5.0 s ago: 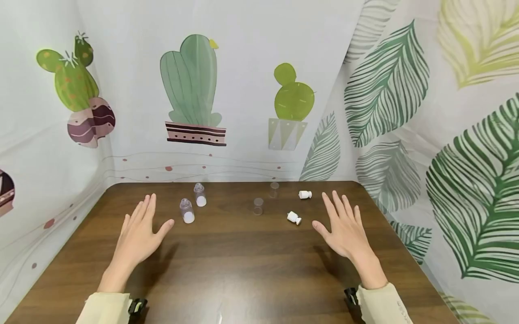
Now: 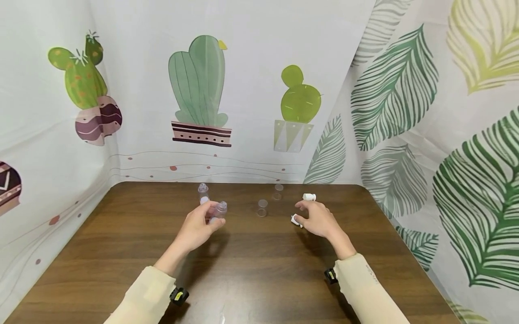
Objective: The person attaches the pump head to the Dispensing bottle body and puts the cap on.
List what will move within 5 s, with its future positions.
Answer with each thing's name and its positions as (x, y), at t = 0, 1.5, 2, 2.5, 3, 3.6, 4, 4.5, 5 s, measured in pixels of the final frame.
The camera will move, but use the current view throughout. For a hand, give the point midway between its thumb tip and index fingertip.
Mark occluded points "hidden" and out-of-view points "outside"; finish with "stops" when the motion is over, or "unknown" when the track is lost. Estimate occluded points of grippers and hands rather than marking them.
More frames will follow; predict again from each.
clear dispensing bottle body: (218, 212) (231, 217) (234, 217) (236, 217) stops
white pump head: (296, 221) (296, 212) (290, 208) (282, 205) (271, 207) (260, 207) (257, 208) (257, 208) (254, 211)
left hand: (224, 215) (236, 221) (239, 221) stops
right hand: (298, 212) (297, 214) (291, 209) (281, 206) (269, 208) (259, 209) (256, 209) stops

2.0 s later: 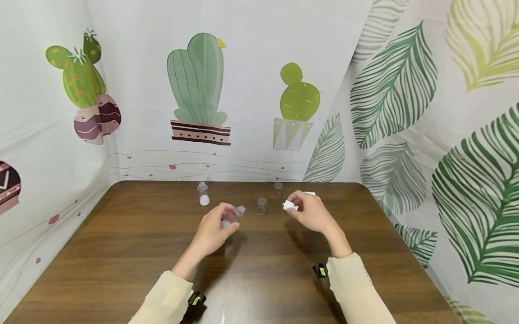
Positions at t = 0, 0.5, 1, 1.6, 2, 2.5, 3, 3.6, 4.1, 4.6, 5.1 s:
white pump head: (289, 206) (281, 203) (270, 205) (260, 205) (256, 207) (256, 207) (254, 210) stops
right hand: (290, 207) (280, 205) (269, 207) (258, 207) (255, 208) (257, 209) (255, 212) stops

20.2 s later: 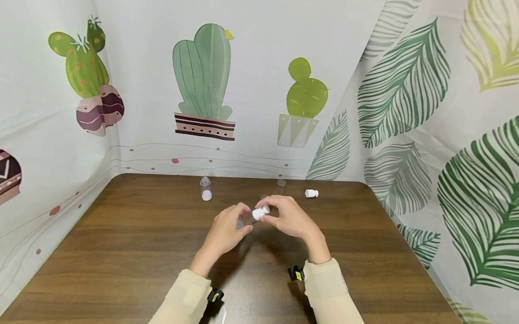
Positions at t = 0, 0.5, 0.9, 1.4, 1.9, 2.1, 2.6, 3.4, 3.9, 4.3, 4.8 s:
clear dispensing bottle body: (246, 219) (247, 219) (247, 219) (248, 219) (244, 219) (243, 217) (237, 213) (231, 213) stops
white pump head: (260, 212) (261, 213) (261, 213) (262, 213) (260, 212) (258, 211) (252, 205) (245, 205) stops
left hand: (253, 222) (254, 222) (254, 222) (254, 223) (252, 222) (250, 221) (245, 217) (238, 215) (235, 216) stops
right hand: (260, 216) (260, 216) (261, 216) (261, 216) (262, 215) (266, 211) (276, 199) (275, 191) (269, 192) (266, 195) (264, 200)

